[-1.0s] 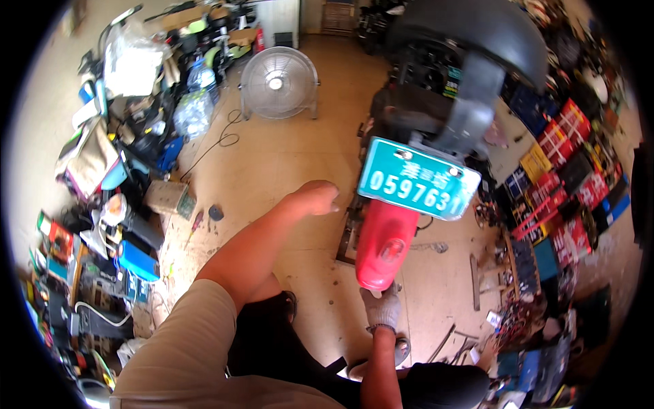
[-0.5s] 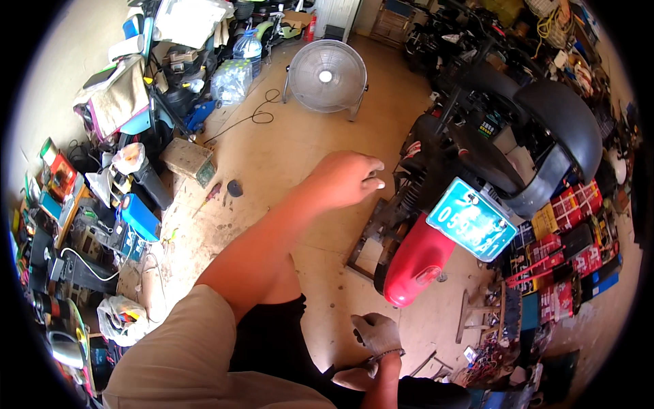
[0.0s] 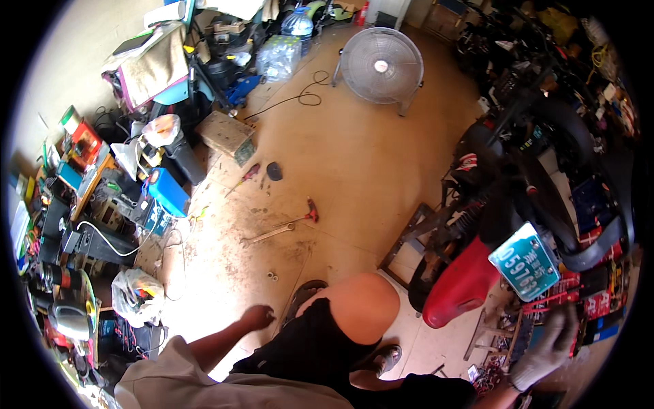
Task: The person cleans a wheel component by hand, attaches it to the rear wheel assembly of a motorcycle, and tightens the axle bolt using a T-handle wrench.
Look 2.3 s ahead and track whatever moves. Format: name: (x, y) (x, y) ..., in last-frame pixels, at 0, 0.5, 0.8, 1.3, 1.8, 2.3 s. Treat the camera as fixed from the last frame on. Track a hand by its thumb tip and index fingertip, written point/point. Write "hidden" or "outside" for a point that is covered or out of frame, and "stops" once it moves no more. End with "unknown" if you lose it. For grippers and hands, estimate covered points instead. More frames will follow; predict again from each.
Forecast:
small metal nut: (272, 276) (272, 276) (261, 269) (245, 258) (223, 256) (223, 256)
left hand: (275, 318)/(272, 311) (274, 291)/(271, 281) (273, 280)/(272, 275) (248, 272)/(247, 265) (279, 236)/(282, 225) (286, 230)/(287, 224)
right hand: (560, 317)/(568, 305) (579, 285)/(593, 277) (559, 286)/(572, 275) (557, 276)/(564, 270) (553, 290)/(562, 286) (551, 310)/(561, 306)

